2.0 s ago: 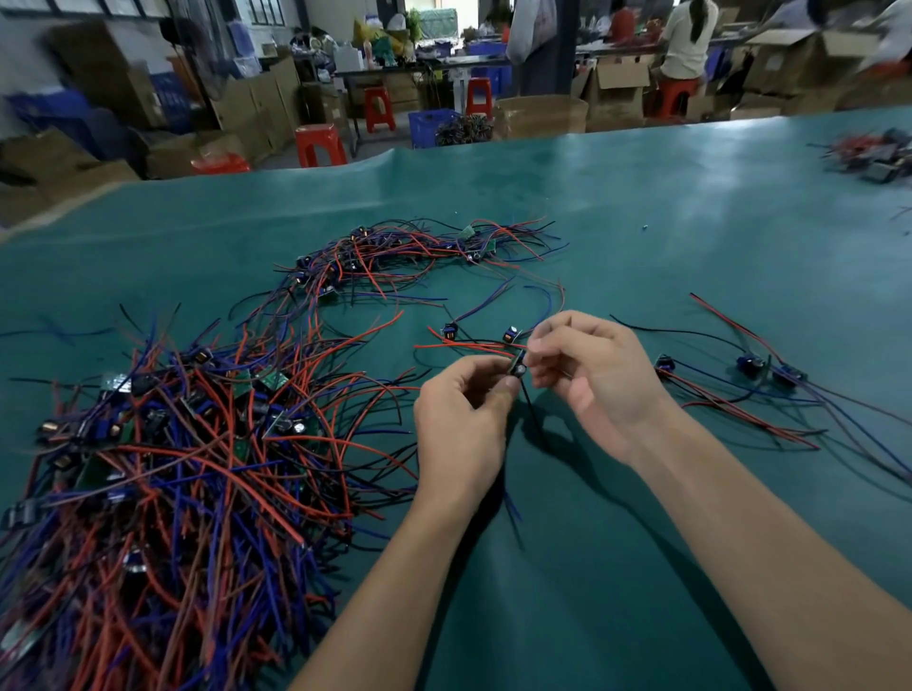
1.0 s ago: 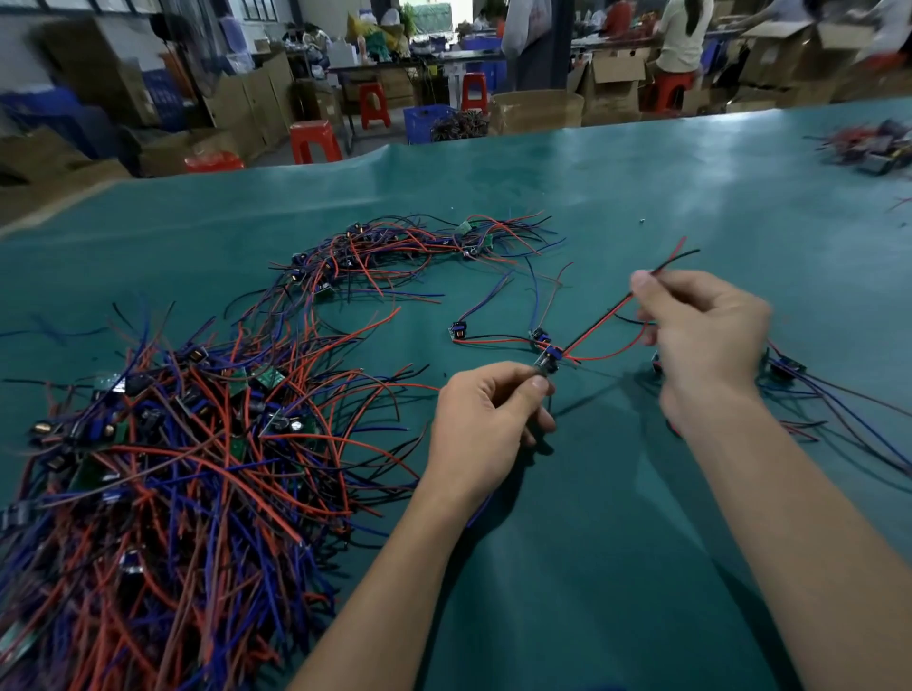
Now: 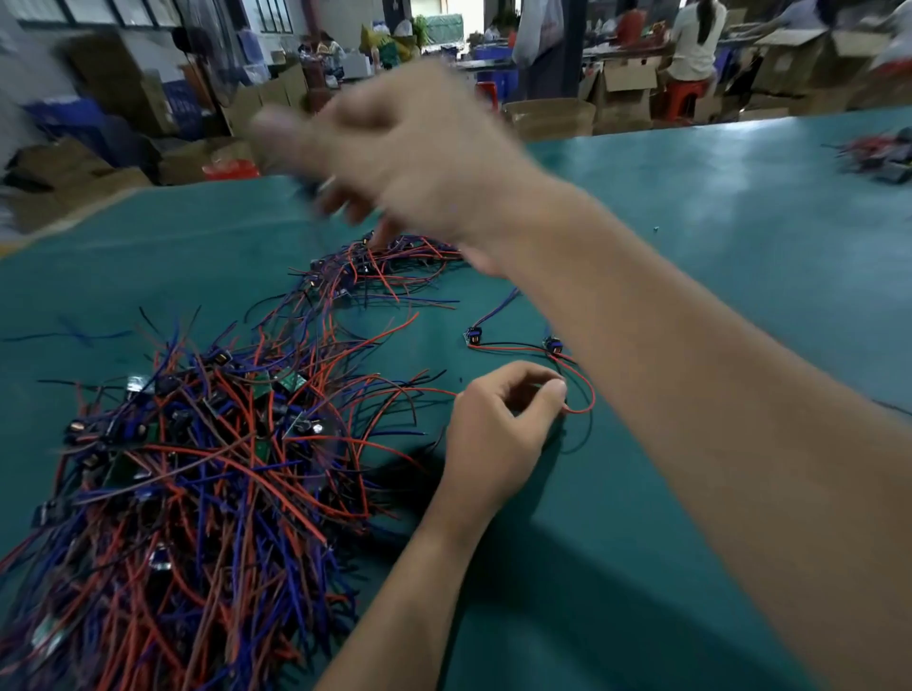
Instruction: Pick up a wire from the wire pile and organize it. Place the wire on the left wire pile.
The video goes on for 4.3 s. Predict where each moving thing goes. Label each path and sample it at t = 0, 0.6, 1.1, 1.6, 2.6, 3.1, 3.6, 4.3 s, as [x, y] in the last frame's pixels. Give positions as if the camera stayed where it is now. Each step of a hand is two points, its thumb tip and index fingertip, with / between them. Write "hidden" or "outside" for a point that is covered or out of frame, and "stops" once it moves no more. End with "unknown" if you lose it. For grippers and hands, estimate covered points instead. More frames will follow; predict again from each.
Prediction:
small circuit board with wires: [554, 345] [573, 333] [582, 332] [533, 353] [525, 345] [667, 207] hidden hidden
small circuit board with wires: [473, 335] [473, 335] [473, 335] [473, 335] [473, 335] [473, 335] [480, 340] [517, 358]
left hand: [558, 387]/[566, 398] [521, 386]/[529, 381] [563, 363]/[564, 365] [524, 367]/[543, 402] [518, 361]/[541, 386] [569, 378]/[584, 403] [520, 374]/[517, 368] [518, 369]/[518, 365]
right hand: [371, 148]/[378, 176] [567, 336]/[574, 325] [578, 322]/[589, 315] [541, 336]/[534, 363] [633, 297]/[620, 329] [656, 153]/[635, 188] [433, 309]/[449, 293] [535, 369]/[530, 361]

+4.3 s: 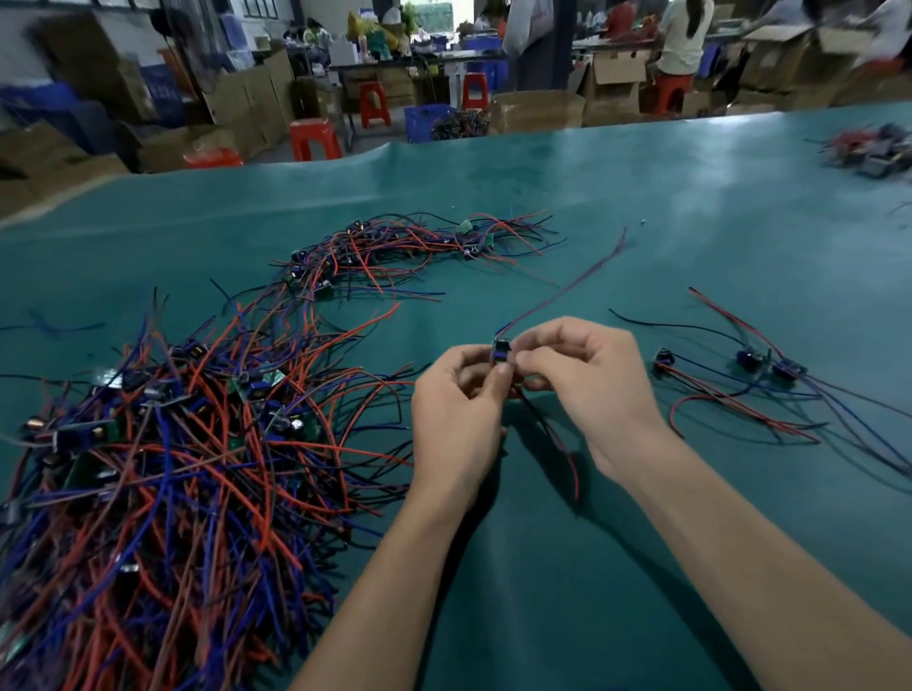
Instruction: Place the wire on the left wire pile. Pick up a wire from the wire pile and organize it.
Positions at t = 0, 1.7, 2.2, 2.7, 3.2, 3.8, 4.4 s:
small circuit board with wires: [500, 350] [565, 183] hidden hidden hidden hidden hidden
small circuit board with wires: [323, 288] [323, 288] [321, 289] [403, 283] [491, 350] [553, 373] [537, 365]
left hand: [502, 361]/[502, 358] [557, 390]/[558, 410] unknown
right hand: [519, 362]/[513, 353] [569, 143]/[561, 163] [354, 306]/[343, 300] [480, 294]/[473, 287] [519, 457]/[514, 451] [551, 341]/[540, 348] [688, 285]/[697, 291]

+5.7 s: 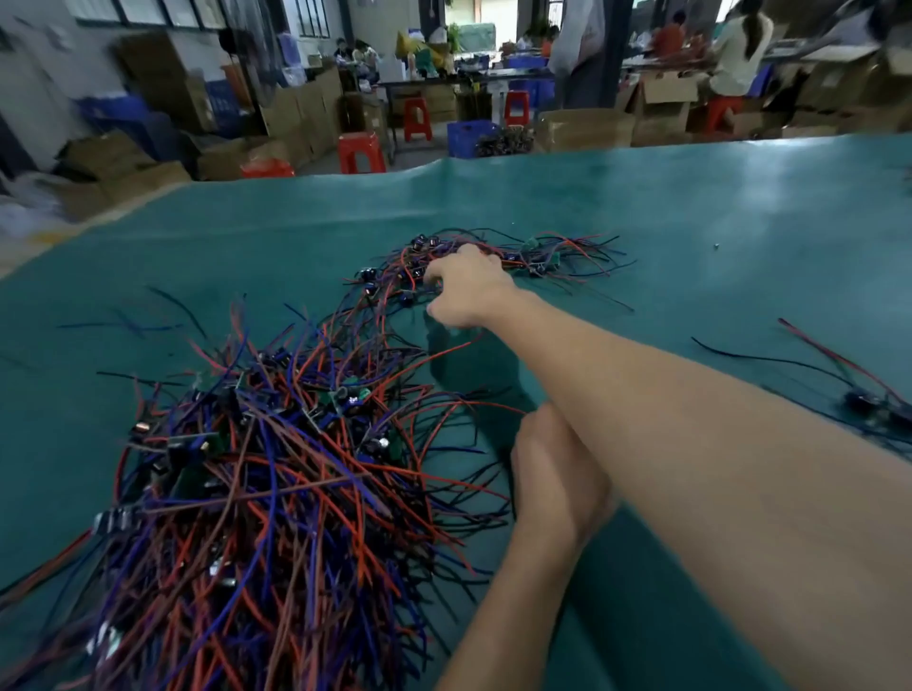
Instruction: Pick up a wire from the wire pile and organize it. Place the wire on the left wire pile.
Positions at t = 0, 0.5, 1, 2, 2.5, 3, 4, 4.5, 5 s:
tangled bunch of wired boards: [477, 259] [458, 264] [562, 287] [553, 289] stops
small circuit board with wires: hidden hidden hidden [665, 315] [660, 324] [703, 165] [631, 400] [594, 375] [618, 201]
right hand: [437, 303]/[427, 280] [378, 291]/[399, 260] [492, 308]/[520, 277] [665, 327]/[682, 317] [668, 305]/[670, 322] [702, 166]/[724, 168] [631, 373]/[631, 382] [736, 332]/[706, 353] [583, 208]/[582, 232]

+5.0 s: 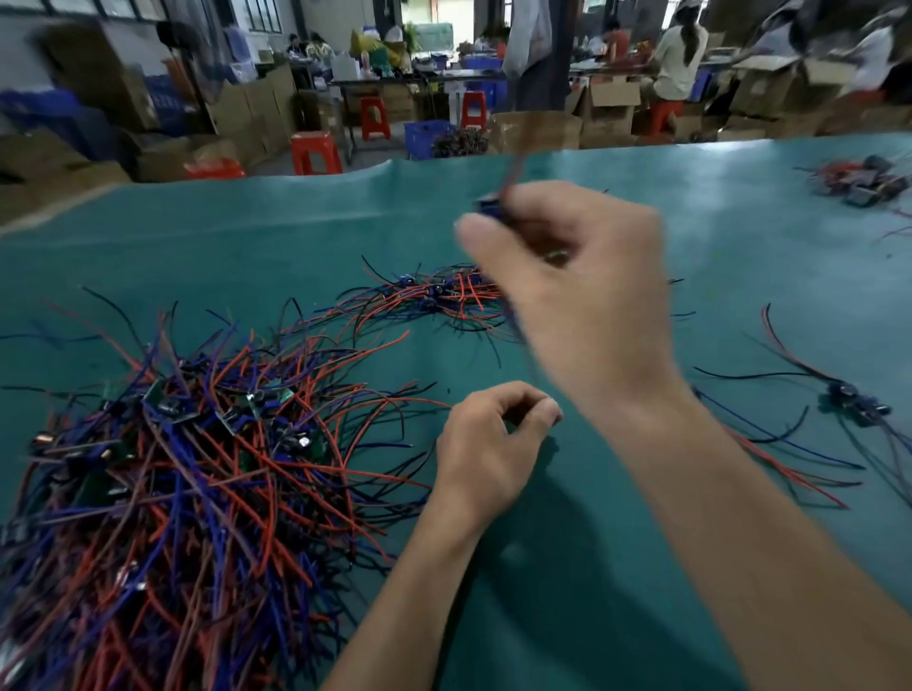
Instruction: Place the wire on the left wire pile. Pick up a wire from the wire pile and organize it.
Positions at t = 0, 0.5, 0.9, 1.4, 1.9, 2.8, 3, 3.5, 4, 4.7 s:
small circuit board with wires: hidden [577, 291] [600, 264] [532, 368] [540, 384] [570, 350] [617, 251] hidden hidden hidden
small circuit board with wires: hidden hidden hidden hidden hidden hidden hidden [533, 288] [557, 292] [513, 384]
left hand: [546, 408]/[551, 427] [534, 394]/[540, 407] [525, 391]/[532, 404] [540, 389]/[546, 388] [535, 395]/[550, 405] [554, 398]/[564, 407] [558, 400]/[568, 411] [539, 401]/[550, 400] [529, 398]/[542, 396] [516, 385]/[517, 417]
right hand: [458, 216]/[464, 238] [589, 307]/[583, 292] [597, 265]/[605, 260] [537, 368]/[518, 364] [538, 365]/[531, 365] [556, 340]/[557, 349] [598, 214]/[588, 243] [546, 296]/[544, 286] [560, 286]/[574, 288] [531, 363]/[528, 374]

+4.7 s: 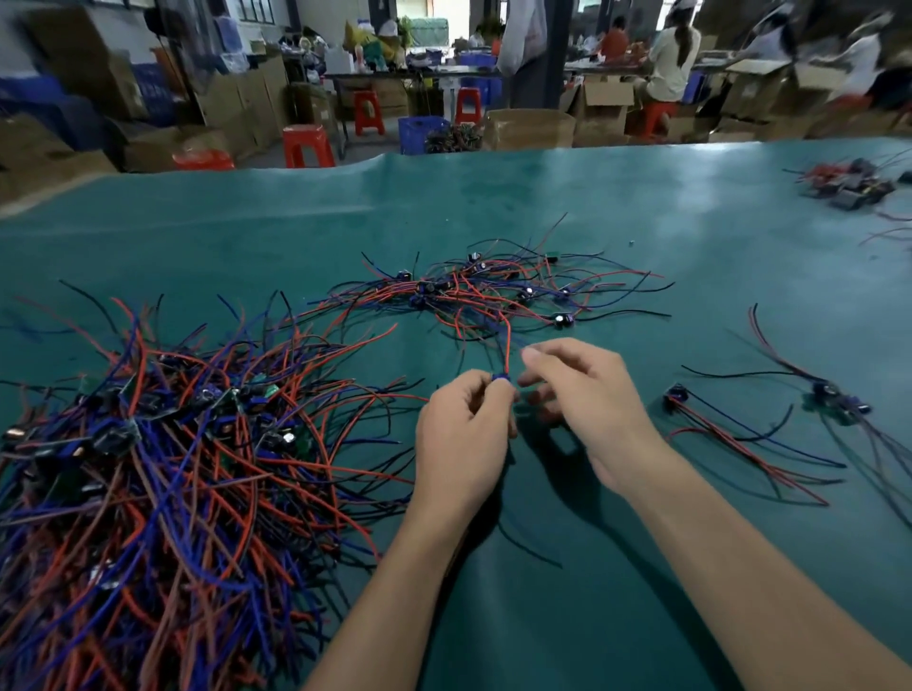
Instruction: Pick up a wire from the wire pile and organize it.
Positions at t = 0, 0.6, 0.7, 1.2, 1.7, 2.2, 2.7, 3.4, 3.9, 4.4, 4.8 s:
small circuit board with wires: [502, 380] [546, 396] [530, 385] [526, 382] [248, 240] hidden hidden hidden hidden hidden hidden
small circuit board with wires: [563, 319] [563, 319] [563, 319] [563, 319] [565, 317] [566, 315] [581, 300] [558, 396] [525, 369] [529, 75] hidden
left hand: [505, 381]/[505, 414] [542, 402]/[556, 416] [531, 391]/[546, 407] [532, 397]/[539, 398] [537, 396]/[543, 422] [519, 398]/[533, 402] [507, 360]/[529, 392] [543, 409]/[554, 417] [510, 384]/[520, 395] [551, 406]/[555, 421] [510, 391]/[523, 396]
right hand: [520, 360]/[517, 370] [669, 304]/[674, 317] [734, 312]/[740, 320] [520, 371]/[519, 365] [278, 166]/[313, 228] [552, 318]/[557, 318] [571, 290]/[572, 298] [575, 355]/[583, 361] [587, 336]/[583, 364] [490, 100]/[477, 125] [469, 328]/[494, 311]

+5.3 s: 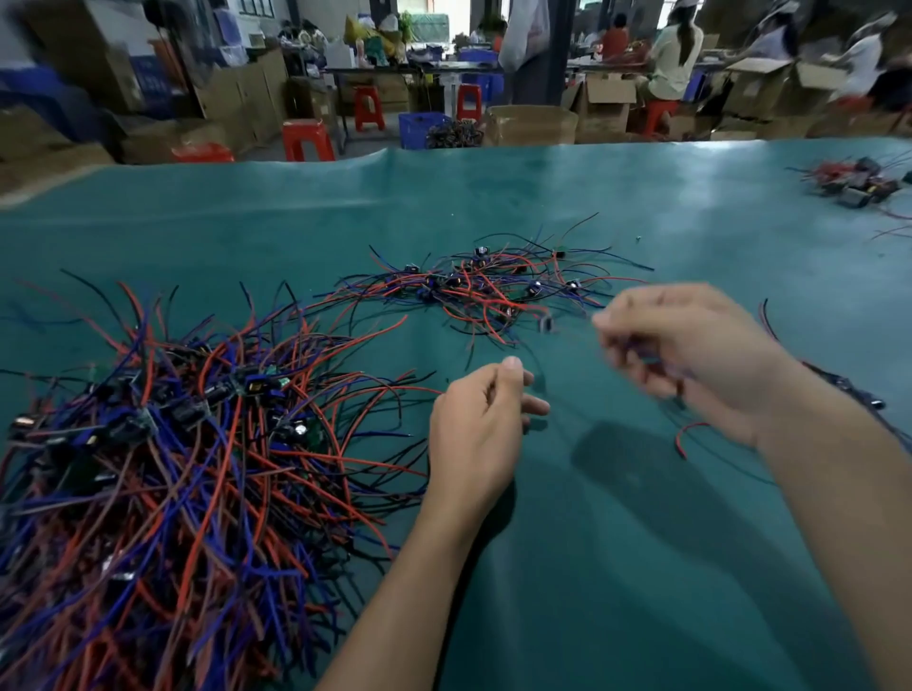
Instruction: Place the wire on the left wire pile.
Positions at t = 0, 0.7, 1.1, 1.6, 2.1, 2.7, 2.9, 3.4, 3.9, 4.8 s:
small circuit board with wires: [546, 323] [559, 391] [558, 392] [543, 373] [595, 251] hidden hidden hidden hidden hidden
small circuit board with wires: hidden hidden hidden hidden hidden [432, 288] [435, 291] [602, 91] [536, 383] [531, 346]
left hand: [512, 358]/[535, 393] [549, 406]/[548, 391] [560, 416]/[566, 400] [534, 391]/[540, 390] [561, 382]/[571, 393] [534, 391]/[544, 403] [530, 391]/[541, 401] [520, 385]/[537, 390] [567, 387]/[557, 410] [530, 364]/[543, 401]
right hand: [581, 336]/[611, 346] [558, 379]/[555, 393] [563, 370]/[575, 380] [787, 311]/[778, 325] [572, 247]/[595, 291] [445, 297]/[435, 282] [452, 288]/[436, 275] [599, 61]/[602, 65] [543, 359]/[538, 374] [607, 326]/[590, 358]

